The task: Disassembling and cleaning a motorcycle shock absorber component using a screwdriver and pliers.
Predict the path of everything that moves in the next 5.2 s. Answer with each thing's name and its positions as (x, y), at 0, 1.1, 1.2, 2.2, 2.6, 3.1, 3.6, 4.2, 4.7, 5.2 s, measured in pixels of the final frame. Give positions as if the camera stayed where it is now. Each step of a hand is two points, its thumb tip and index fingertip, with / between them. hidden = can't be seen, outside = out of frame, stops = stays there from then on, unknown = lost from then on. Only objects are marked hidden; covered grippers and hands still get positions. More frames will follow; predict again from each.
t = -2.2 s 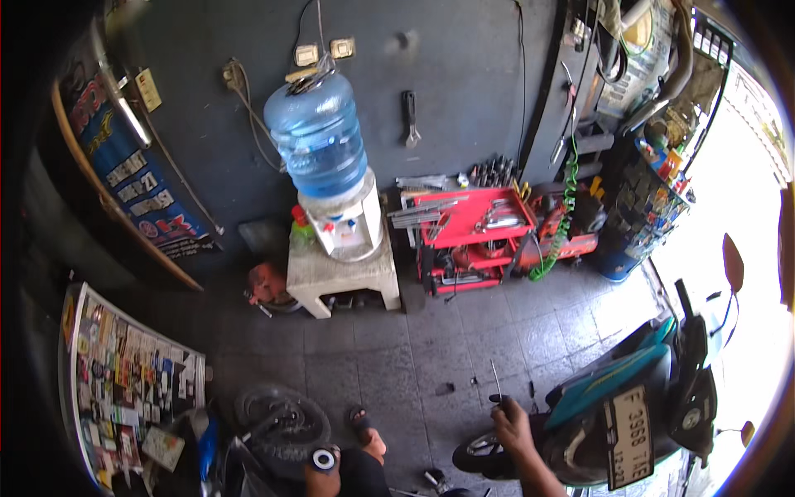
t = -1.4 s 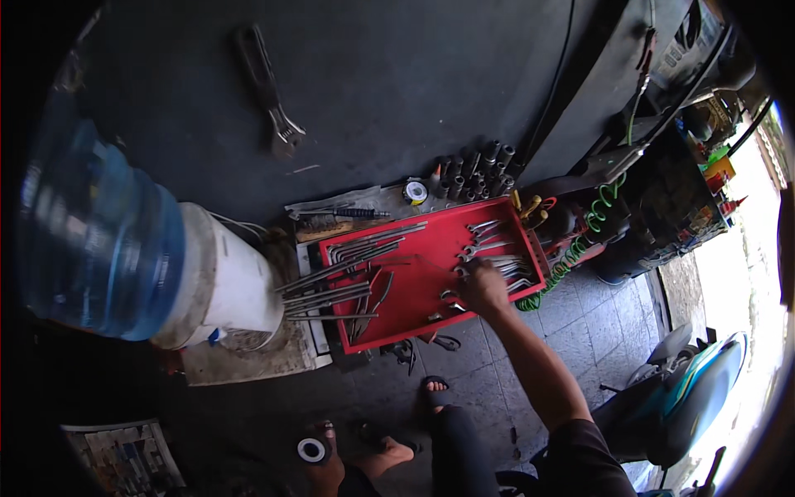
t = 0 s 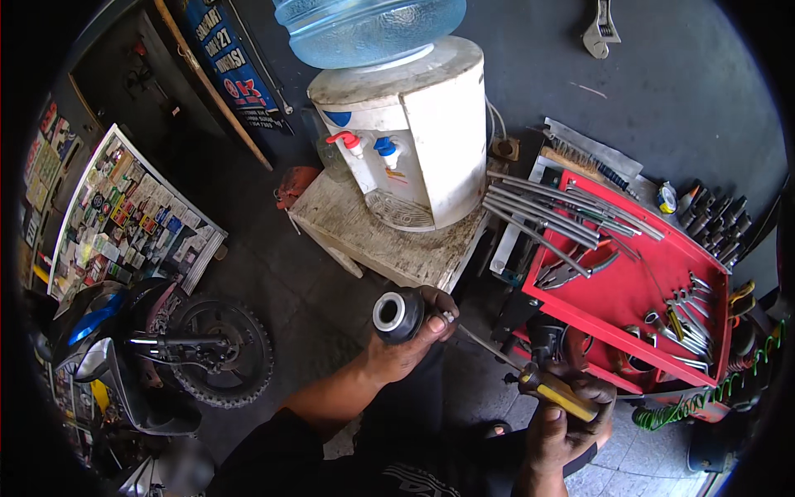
black shock absorber tube with silver rim: (396, 314) (401, 322) (401, 322) (411, 318) (442, 355) (452, 372) (457, 389) (444, 392) stops
yellow-handled flat screwdriver: (534, 379) (515, 385) (515, 385) (531, 377) (531, 376) (521, 384) (510, 421) (499, 453) (522, 440) (516, 423)
small silver metal part: (448, 318) (447, 331) (447, 331) (450, 326) (479, 354) (492, 370) (455, 381) hidden hidden hidden
left hand: (442, 324)/(452, 313) (447, 337)/(442, 324) (447, 338)/(442, 324) (456, 335)/(446, 326) (475, 365)/(470, 356) (477, 384)/(476, 366) (469, 403)/(471, 384) (469, 400)/(452, 392) stops
right hand: (552, 411)/(581, 382) (521, 411)/(550, 414) (520, 412)/(549, 413) (540, 402)/(553, 383) (508, 368)/(515, 360) (489, 374)/(498, 368) (470, 394)/(468, 376) (512, 425)/(512, 420) (529, 443)/(548, 432) (503, 440)/(526, 422)

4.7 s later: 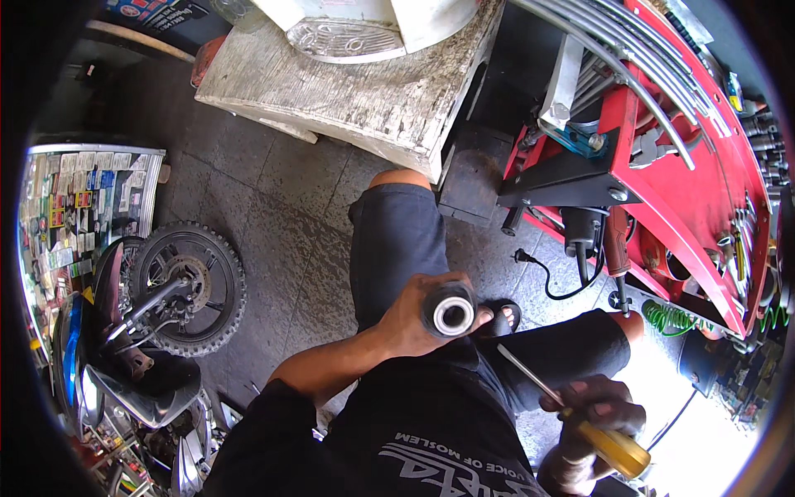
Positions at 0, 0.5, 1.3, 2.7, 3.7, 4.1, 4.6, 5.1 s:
black shock absorber tube with silver rim: (450, 312) (451, 312) (448, 301) (455, 286) stops
yellow-handled flat screwdriver: (574, 416) (574, 407) (569, 403) (568, 400) (552, 395) (553, 397) (546, 397) (545, 391)
left hand: (486, 318)/(462, 310) (490, 315)/(463, 309) (488, 303)/(463, 297) (490, 291)/(468, 288) (487, 299)/(463, 295) stops
right hand: (588, 435)/(605, 400) (559, 443)/(585, 397) (570, 426)/(591, 387) (556, 432)/(582, 384) (540, 435)/(566, 378) (544, 439)/(570, 380) (525, 440)/(558, 378) (526, 431)/(557, 375)

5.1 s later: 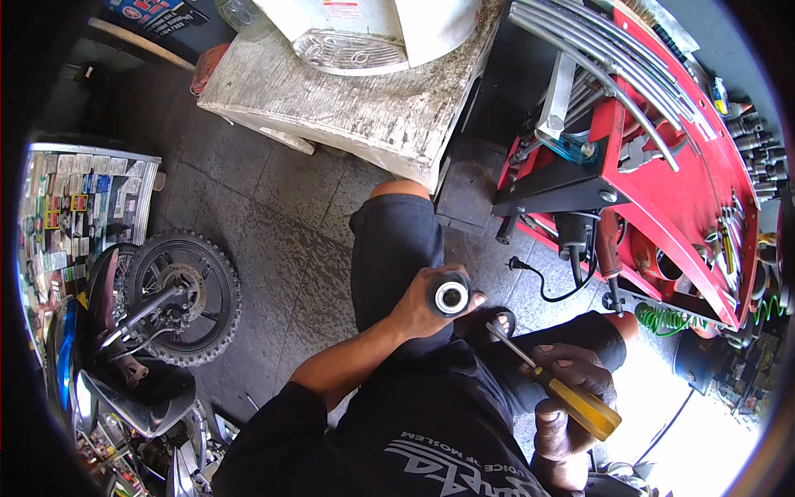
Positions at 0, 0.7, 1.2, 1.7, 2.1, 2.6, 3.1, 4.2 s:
black shock absorber tube with silver rim: (450, 294) (450, 297) (452, 301) (451, 298) (453, 303) (461, 309) (458, 313) (454, 316)
yellow-handled flat screwdriver: (549, 383) (548, 377) (547, 377) (544, 377) (531, 373) (490, 365) (503, 355) (507, 358)
left hand: (484, 300)/(461, 298) (485, 302)/(463, 300) (486, 303)/(464, 300) (485, 300)/(464, 298) (486, 306)/(462, 304) (485, 310)/(468, 304) (488, 315)/(465, 311) (479, 326)/(469, 313)
right hand: (534, 420)/(559, 368) (535, 416)/(559, 363) (530, 413)/(555, 360) (528, 415)/(554, 363) (512, 404)/(538, 356) (466, 373)/(483, 340) (482, 366)/(493, 332) (487, 370)/(499, 336)

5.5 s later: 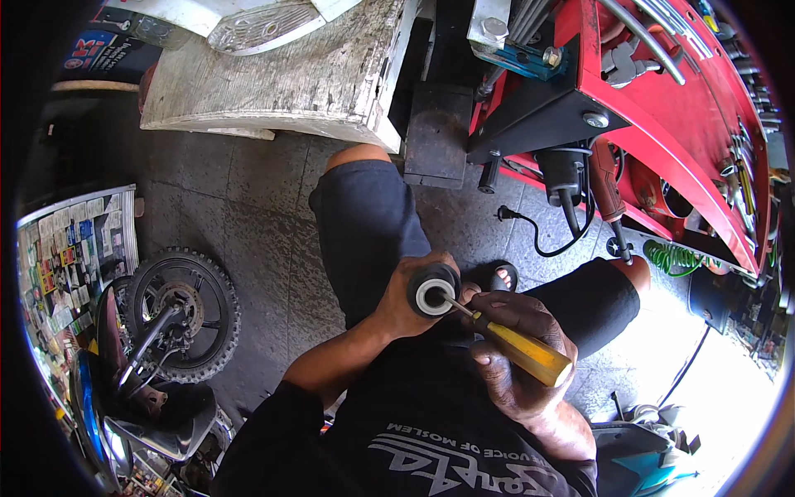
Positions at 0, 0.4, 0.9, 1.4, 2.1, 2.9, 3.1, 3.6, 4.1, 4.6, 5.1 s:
black shock absorber tube with silver rim: (432, 292) (434, 295) (438, 300) (439, 300) (444, 303) (444, 306) (443, 305) (444, 308) stops
yellow-handled flat screwdriver: (494, 331) (490, 335) (484, 351) (484, 353) (493, 345) (487, 342) (484, 341) (483, 339) (482, 343) (486, 343) (488, 349)
left hand: (461, 297)/(447, 290) (462, 305)/(449, 295) (466, 313)/(452, 299) (467, 313)/(453, 300) (464, 319)/(455, 304) (462, 321)/(454, 307) (462, 323)/(455, 308) (465, 330)/(455, 310) (462, 336)/(459, 308) (465, 338)/(462, 312) (467, 338)/(460, 316)
right hand: (457, 354)/(488, 310) (461, 357)/(484, 313) (455, 364)/(472, 320) (452, 370)/(473, 327) (463, 363)/(485, 320) (462, 357)/(477, 308) (463, 360)/(471, 308) (460, 354)/(474, 308) (458, 365)/(467, 317) (473, 351)/(473, 322) (468, 369)/(471, 323)

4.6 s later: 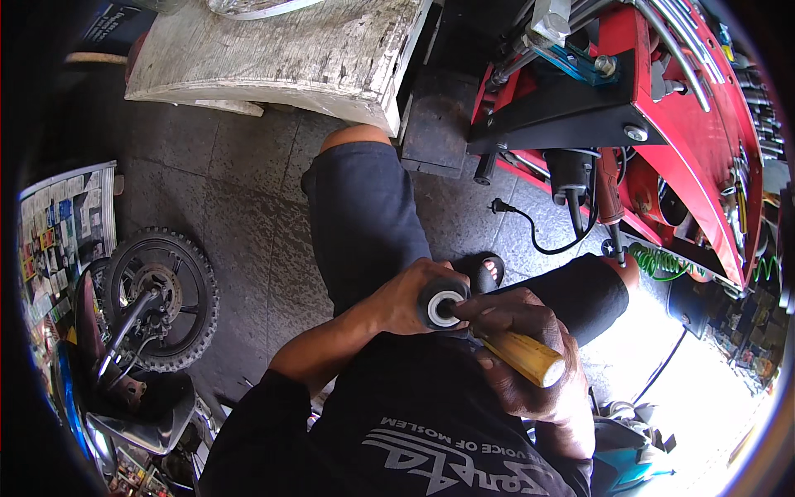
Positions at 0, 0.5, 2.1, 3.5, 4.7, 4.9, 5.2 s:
yellow-handled flat screwdriver: (496, 342) (499, 348) (478, 344) (472, 337) stops
left hand: (461, 332)/(459, 305) (463, 332)/(456, 310) (453, 337)/(462, 304) (437, 343)/(455, 289) stops
right hand: (480, 348)/(486, 320) (473, 367)/(487, 322) (466, 359)/(464, 313) (466, 354)/(459, 299) (458, 353)/(452, 295) stops

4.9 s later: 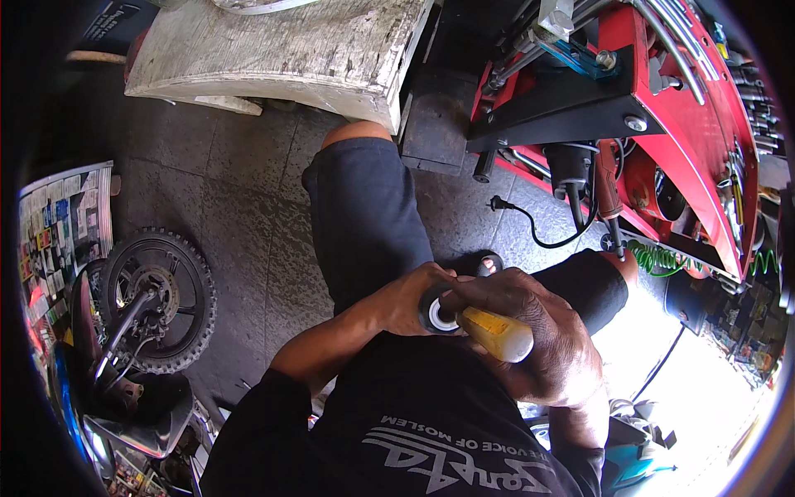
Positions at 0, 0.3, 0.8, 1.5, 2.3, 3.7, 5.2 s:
yellow-handled flat screwdriver: (478, 326) (478, 326) (482, 332) (484, 336) (490, 341) (495, 358) (503, 361)
left hand: (445, 336)/(459, 294) (441, 337)/(458, 291) (451, 339)/(463, 285) (448, 339)/(468, 286) (463, 334)/(469, 306) (459, 339)/(465, 313) (462, 336)/(462, 312)
right hand: (464, 347)/(463, 288) (465, 346)/(461, 290) (468, 349)/(463, 300) (470, 355)/(466, 305) (478, 371)/(473, 315) (468, 383)/(480, 330) (483, 363)/(490, 336)

